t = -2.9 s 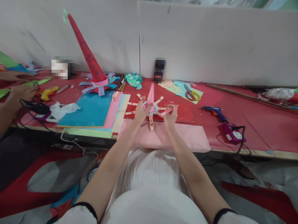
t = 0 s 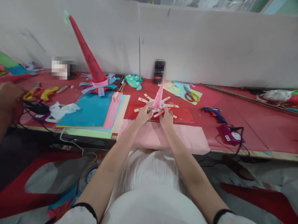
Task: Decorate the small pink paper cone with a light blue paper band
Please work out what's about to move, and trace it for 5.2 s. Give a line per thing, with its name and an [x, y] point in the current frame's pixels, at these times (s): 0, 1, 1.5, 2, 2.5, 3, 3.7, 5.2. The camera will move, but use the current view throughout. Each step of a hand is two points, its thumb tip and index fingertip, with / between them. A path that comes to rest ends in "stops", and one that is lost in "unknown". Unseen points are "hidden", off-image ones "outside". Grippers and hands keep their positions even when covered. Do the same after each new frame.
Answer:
small pink paper cone with radiating strips: [158, 100] [157, 98] [156, 98] [157, 95] [144, 68] [125, 91] stops
pink marker pen: [159, 113] [160, 113] [163, 105] [158, 99] [145, 76] [134, 94] [148, 97] [152, 101]
left hand: [151, 111]/[154, 104] [147, 105]/[150, 103] [144, 106]/[145, 101] [144, 106]/[146, 101] [147, 106]/[150, 104] [147, 110]/[150, 109] [147, 109]/[150, 108] [156, 115]/[155, 109]
right hand: [162, 114]/[160, 110] [160, 110]/[161, 110] [161, 103]/[163, 102] [155, 98]/[159, 96] [142, 72]/[146, 70] [130, 95]/[131, 87] [149, 98]/[147, 95] [176, 96]/[178, 93]

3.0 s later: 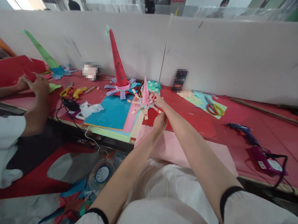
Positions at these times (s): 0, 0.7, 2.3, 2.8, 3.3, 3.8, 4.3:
pink marker pen: [154, 99] [169, 104] [183, 109] stops
light blue paper with scalloped cutout: [204, 100] [204, 100] [203, 97] [204, 95] [204, 93] [173, 107] [174, 107]
left hand: [165, 116]/[168, 116] [165, 115]/[168, 114] [174, 123]/[173, 116] [173, 122]/[172, 116] [173, 123]/[172, 116] [167, 116]/[170, 113] [165, 119]/[171, 110]
right hand: [149, 99]/[150, 92] [167, 105]/[165, 101] [196, 105]/[198, 102] unknown

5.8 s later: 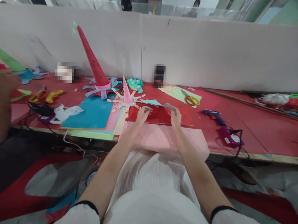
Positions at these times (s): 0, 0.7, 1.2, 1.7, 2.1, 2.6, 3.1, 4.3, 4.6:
light blue paper with scalloped cutout: [157, 104] [157, 105] [161, 99] [164, 108] [165, 105] [162, 108] [160, 111] [162, 111] [162, 109]
left hand: [149, 111]/[150, 109] [144, 109]/[142, 101] [147, 107]/[151, 102] [149, 115]/[160, 113] [151, 109]/[153, 103] [149, 111]/[150, 104] [148, 115]/[151, 113] [152, 118]/[150, 118] [151, 116]/[149, 118]
right hand: [172, 108]/[170, 106] [176, 110]/[174, 108] [177, 106]/[173, 107] [173, 107]/[173, 103] [173, 108]/[174, 104] [169, 112]/[171, 105] [167, 114]/[167, 108] [169, 114]/[166, 112] [159, 118]/[157, 117]

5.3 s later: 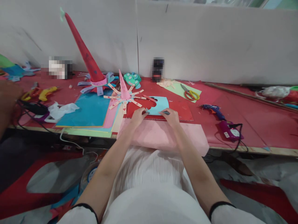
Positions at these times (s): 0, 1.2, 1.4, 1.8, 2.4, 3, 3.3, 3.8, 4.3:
left hand: [147, 112]/[146, 114] [160, 124]/[159, 115] [160, 124]/[159, 114] [160, 124]/[159, 115] [161, 125]/[158, 114] [160, 124]/[156, 113] [159, 124]/[156, 114] stops

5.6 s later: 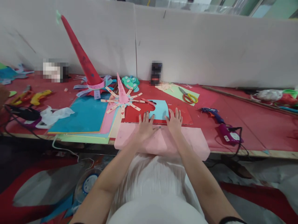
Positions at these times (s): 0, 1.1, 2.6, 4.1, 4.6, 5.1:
pink marker pen: [149, 102] [149, 102] [149, 102] [149, 100] [142, 97] [142, 97]
left hand: [159, 125]/[153, 115] [151, 120]/[145, 117] [152, 123]/[150, 115] [151, 123]/[150, 116] stops
right hand: [166, 116]/[168, 109] [168, 116]/[167, 111] [165, 114]/[162, 111] [151, 101]/[150, 100] [162, 113]/[165, 108] [165, 115]/[166, 110]

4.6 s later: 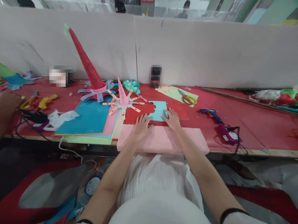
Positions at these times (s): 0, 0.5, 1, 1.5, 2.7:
left hand: [152, 124]/[151, 118] [150, 124]/[150, 116] [149, 123]/[149, 113] [147, 121]/[148, 114] [149, 114]/[147, 107]
right hand: [163, 114]/[165, 109] [165, 116]/[166, 111] [176, 112]/[172, 117] [171, 113]/[169, 116] [157, 114]/[156, 118]

